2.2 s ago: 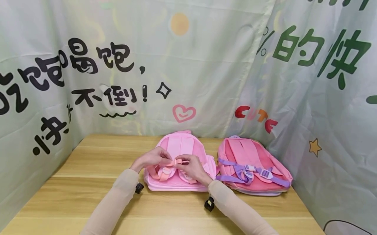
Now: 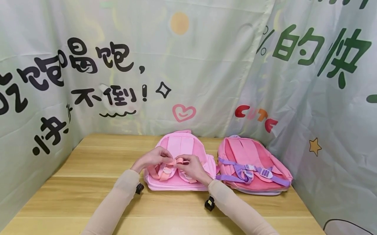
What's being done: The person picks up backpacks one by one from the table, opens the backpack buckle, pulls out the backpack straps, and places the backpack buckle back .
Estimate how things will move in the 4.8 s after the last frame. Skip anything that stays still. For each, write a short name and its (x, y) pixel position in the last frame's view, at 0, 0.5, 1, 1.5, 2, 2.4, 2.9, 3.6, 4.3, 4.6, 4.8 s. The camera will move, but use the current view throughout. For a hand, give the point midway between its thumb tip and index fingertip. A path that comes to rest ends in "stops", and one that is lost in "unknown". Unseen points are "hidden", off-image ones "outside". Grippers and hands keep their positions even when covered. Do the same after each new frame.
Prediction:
right hand: (177, 164) (176, 164) (178, 162) (179, 161) (182, 159) (185, 158) (180, 163) (182, 163) (185, 160) (188, 155) (192, 153)

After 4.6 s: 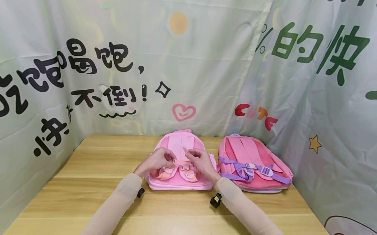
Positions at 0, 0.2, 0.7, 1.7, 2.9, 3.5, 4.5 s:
right hand: (189, 154) (192, 152) (199, 150) (180, 164) (183, 161) (189, 159) (193, 158)

